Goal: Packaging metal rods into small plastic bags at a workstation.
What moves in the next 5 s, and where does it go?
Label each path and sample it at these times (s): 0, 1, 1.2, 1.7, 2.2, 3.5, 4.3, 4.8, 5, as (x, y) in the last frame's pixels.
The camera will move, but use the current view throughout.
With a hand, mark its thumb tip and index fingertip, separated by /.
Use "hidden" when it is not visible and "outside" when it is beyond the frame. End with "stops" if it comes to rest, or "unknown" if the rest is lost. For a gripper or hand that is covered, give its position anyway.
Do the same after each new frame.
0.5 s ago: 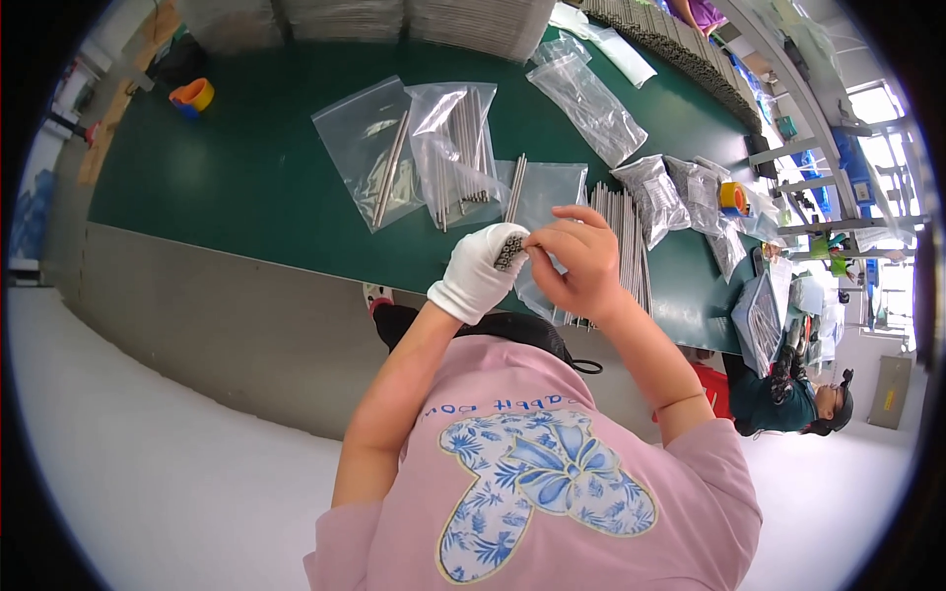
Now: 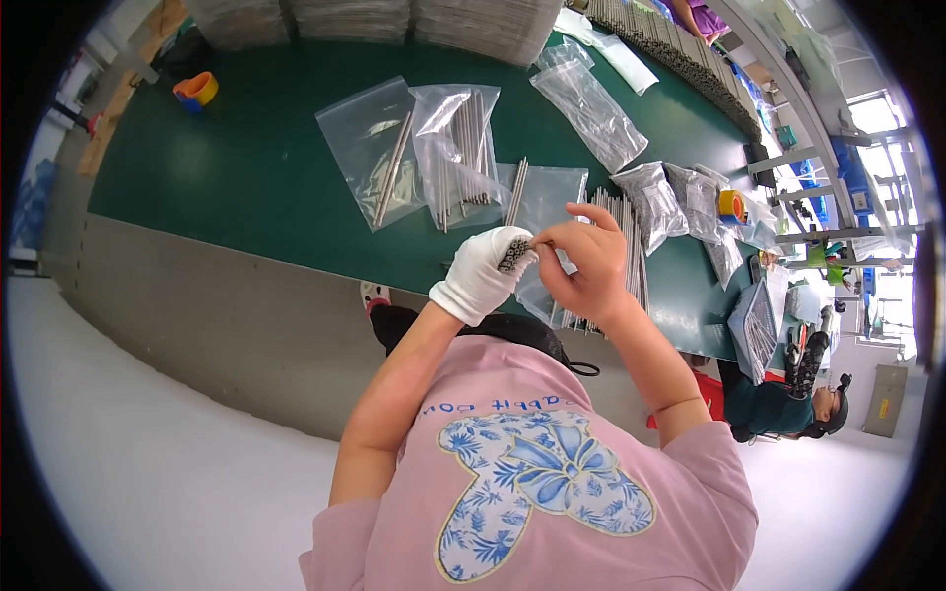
right hand: (546, 244)/(540, 244) (540, 232)/(538, 230) (535, 234)/(536, 233) (534, 237)/(531, 236) (537, 238)/(534, 239) (543, 234)/(539, 234) (538, 235)/(531, 233) (561, 227)/(562, 227) (541, 231)/(541, 227)

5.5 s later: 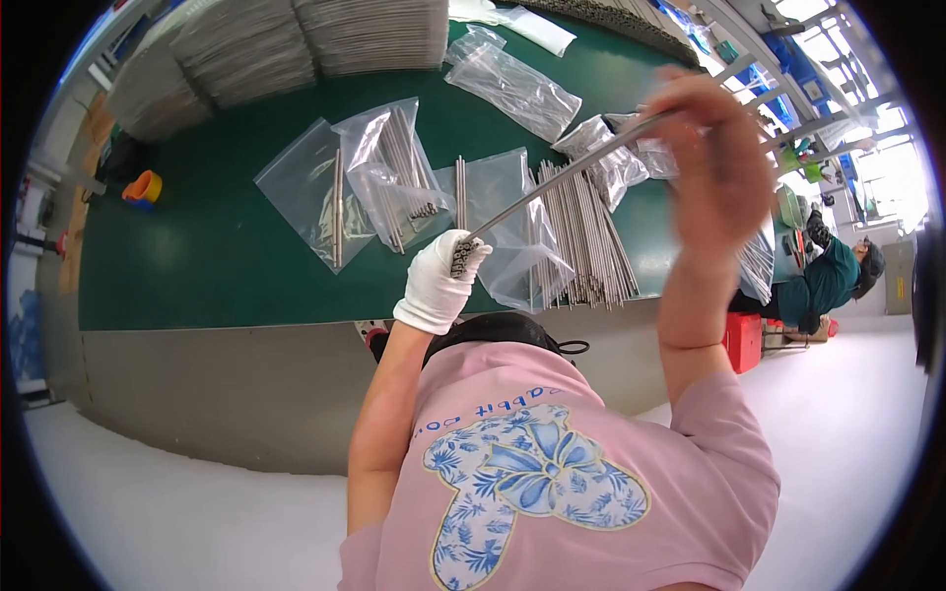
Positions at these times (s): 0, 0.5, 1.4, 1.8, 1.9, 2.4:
bundle of thin metal rods: (463, 256) (432, 254) (440, 256) (442, 253) stops
single thin metal rod: (565, 174) (621, 235) hidden hidden hidden hidden
left hand: (490, 249)/(477, 244) (456, 240)/(453, 234) (464, 247)/(458, 239) (462, 257)/(460, 240) (463, 256)/(461, 239) (466, 262)/(466, 247)
right hand: (671, 125)/(674, 107) (608, 168)/(612, 166) (481, 244)/(476, 239) (451, 262)/(445, 260) (452, 264)/(445, 262) (450, 275)/(444, 273)

